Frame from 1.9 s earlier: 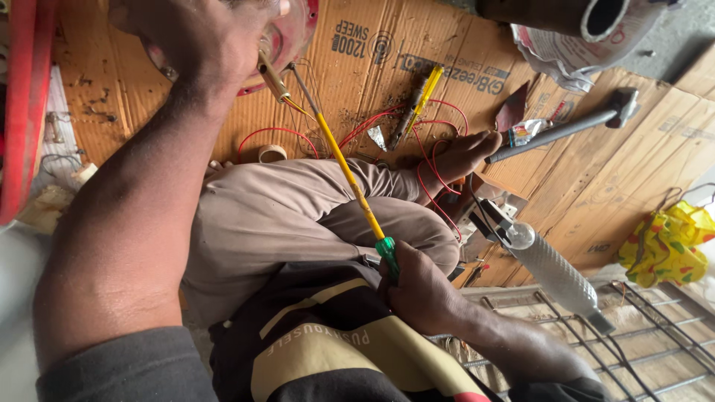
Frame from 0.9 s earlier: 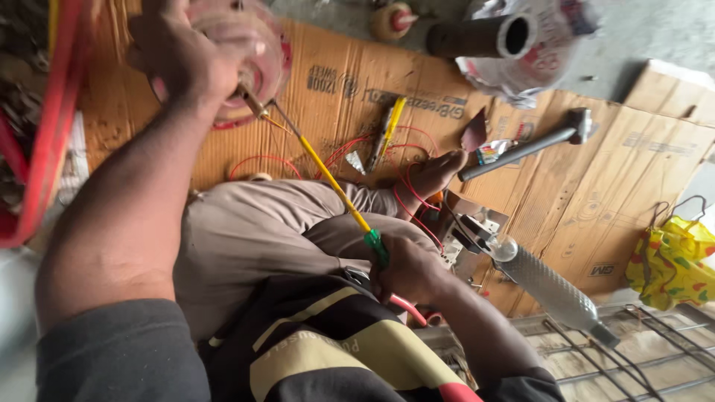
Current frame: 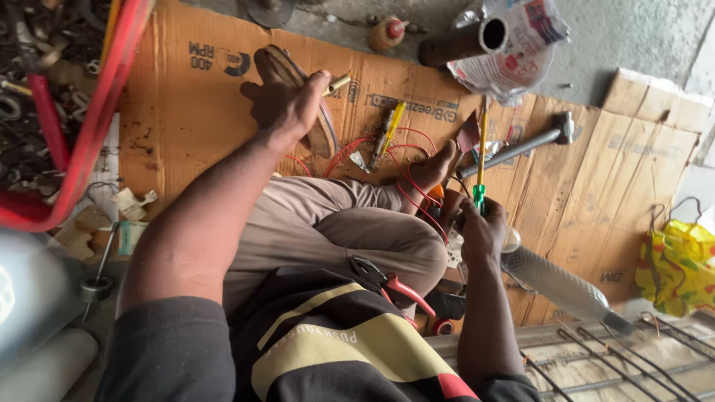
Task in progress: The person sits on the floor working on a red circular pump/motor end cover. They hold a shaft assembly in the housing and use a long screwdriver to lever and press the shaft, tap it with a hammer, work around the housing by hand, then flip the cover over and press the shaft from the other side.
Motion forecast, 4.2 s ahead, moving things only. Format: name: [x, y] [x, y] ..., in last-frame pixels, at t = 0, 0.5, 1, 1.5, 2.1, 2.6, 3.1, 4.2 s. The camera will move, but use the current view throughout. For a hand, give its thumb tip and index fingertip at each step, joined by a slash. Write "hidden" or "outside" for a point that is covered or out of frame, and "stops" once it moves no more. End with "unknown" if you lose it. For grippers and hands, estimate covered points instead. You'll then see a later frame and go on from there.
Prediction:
red round motor housing with shaft: [299, 100] [285, 135] [283, 139] [298, 118] [311, 106] stops
long green-handled screwdriver: [481, 162] [465, 148] stops
small yellow tester screwdriver: [391, 128] [391, 128] [391, 128] [391, 128] [391, 128] [405, 123] [361, 107] [351, 94]
left hand: [327, 75]/[253, 45] [291, 124]/[243, 106] [303, 143]/[253, 125] [319, 140]/[299, 119] [296, 135]/[289, 135] [322, 126]/[302, 104] [309, 138]/[304, 127] [321, 142]/[314, 126]
right hand: [464, 191]/[476, 188] [376, 98]/[378, 80] [297, 70]/[303, 63] [306, 28]/[328, 62] [349, 71]/[353, 53] [391, 100]/[400, 99] [380, 80]/[394, 64] [353, 71]/[376, 45]

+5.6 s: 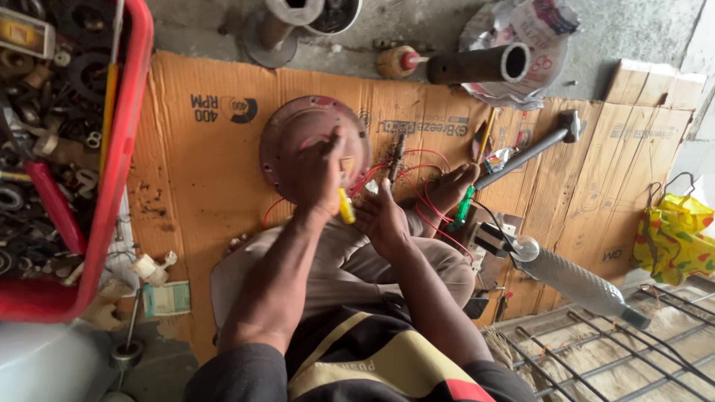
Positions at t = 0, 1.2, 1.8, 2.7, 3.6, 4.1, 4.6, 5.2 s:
red round motor housing with shaft: [313, 148] [317, 138] [296, 144] [308, 154] [299, 152] [302, 154] [365, 203] [306, 144]
small yellow tester screwdriver: [344, 203] [344, 187] [328, 201] [327, 222] [323, 217] [339, 212] [359, 283] [339, 213]
left hand: [346, 123]/[350, 157] [319, 125]/[313, 146] [339, 129]/[326, 149] [322, 154]/[314, 173] [318, 146]/[309, 168] [341, 150]/[320, 175] [398, 231]/[386, 237] [339, 154]/[319, 168]
right hand: [374, 159]/[344, 173] [352, 123]/[360, 126] [391, 161]/[397, 162] [562, 170]/[552, 160] [389, 195]/[412, 158] [388, 154]/[370, 167] [318, 158]/[332, 154] [350, 209]/[345, 208]

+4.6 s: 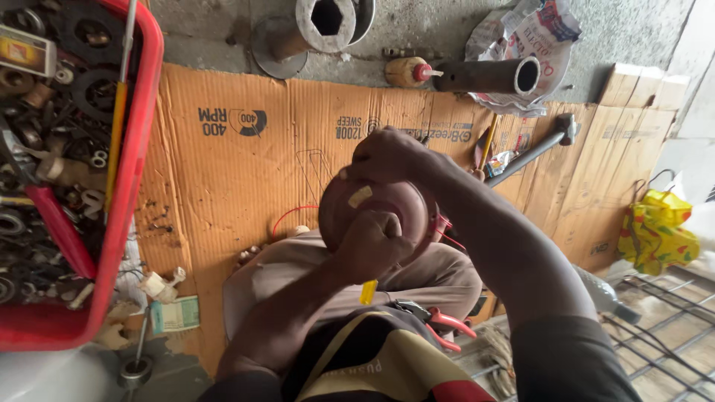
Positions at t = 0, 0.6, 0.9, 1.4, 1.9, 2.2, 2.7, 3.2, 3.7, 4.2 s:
red round motor housing with shaft: [374, 210] [314, 153] [327, 167] [324, 173] [312, 150] [313, 149] [315, 158] [320, 165] [323, 161] [318, 157]
small yellow tester screwdriver: [369, 289] [349, 221] [338, 246] [341, 222] [341, 207] [341, 205] [321, 229] [329, 226] [336, 224] [343, 222]
short steel punch rod: [420, 167] [420, 167] [420, 167] [420, 167] [420, 167] [420, 167] [414, 161] [554, 145] [687, 123] [402, 154]
left hand: [406, 237]/[394, 243] [348, 161]/[329, 176] [357, 194]/[344, 205] [343, 161]/[323, 165] [353, 143]/[340, 155] [349, 130]/[349, 142] [368, 171]/[342, 183] [353, 204]/[339, 208] [363, 194]/[349, 198] [357, 163]/[337, 179]
right hand: [328, 167]/[340, 162] [359, 216]/[353, 214] [378, 125]/[380, 111] [353, 110]/[342, 128] [377, 150]/[361, 158] [330, 196]/[326, 185] [393, 145]/[410, 155] [518, 134]/[508, 127] [556, 128]/[556, 119] [420, 137]/[418, 146]

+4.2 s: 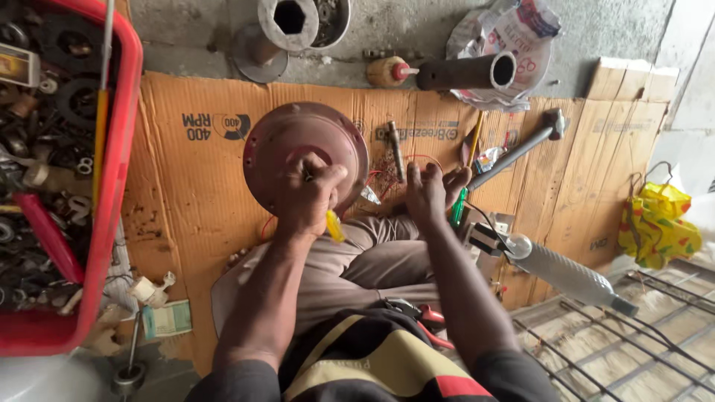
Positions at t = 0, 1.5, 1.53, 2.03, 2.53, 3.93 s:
red round motor housing with shaft: [305, 160] [307, 151] [309, 154] [307, 170] [299, 154] [295, 143]
small yellow tester screwdriver: [332, 223] [335, 227] [335, 230] [336, 211] [327, 213] [180, 178]
left hand: [344, 164]/[324, 180] [339, 173]/[315, 189] [340, 175]/[316, 192] [326, 144]/[302, 156] [337, 144]/[324, 156] [161, 179]/[161, 180]
right hand: [406, 136]/[405, 146] [389, 135]/[381, 139] [394, 123]/[383, 120] [360, 125]/[350, 139] [471, 168]/[468, 165] [438, 160]/[444, 167]

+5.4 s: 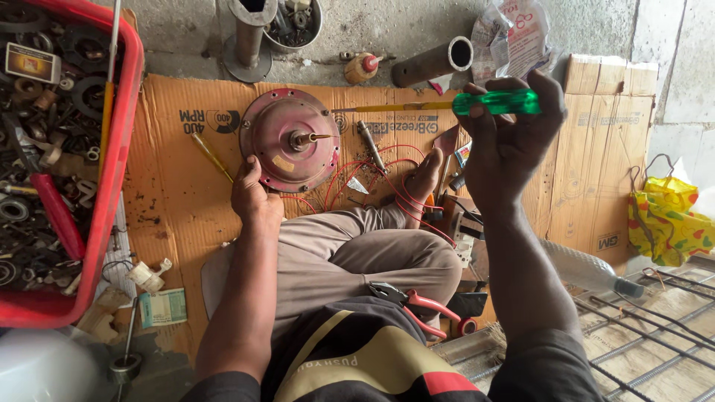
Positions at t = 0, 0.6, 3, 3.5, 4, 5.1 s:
long green-handled screwdriver: [436, 106] [429, 103] hidden [397, 88] [391, 79] [442, 128]
left hand: [247, 136]/[249, 121] [251, 138]/[245, 131] [255, 138]/[252, 130] [253, 131]/[251, 133] [254, 139]/[249, 130] [278, 156]/[271, 153]

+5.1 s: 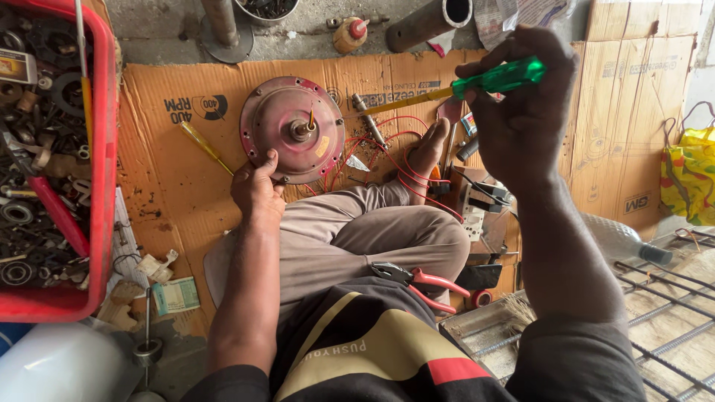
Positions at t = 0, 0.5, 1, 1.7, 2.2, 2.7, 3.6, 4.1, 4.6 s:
long green-handled screwdriver: [441, 94] [435, 95] [419, 118] [427, 96] [432, 94] [422, 90] [505, 97] [451, 112] [443, 114]
left hand: [275, 137]/[268, 135] [276, 141]/[268, 142] [276, 142]/[265, 143] [252, 135]/[259, 138] [250, 132]/[257, 136] [249, 134]/[255, 137] [291, 164]/[306, 161] [267, 147]/[270, 148] [264, 148]/[270, 147]
right hand: [473, 93]/[521, 50] [463, 93]/[500, 65] [440, 124]/[472, 100] [548, 18]/[506, 52] [476, 82]/[492, 41] [411, 100]/[433, 65] [540, 98]/[674, 36] [477, 113]/[533, 90] [468, 119]/[513, 98]

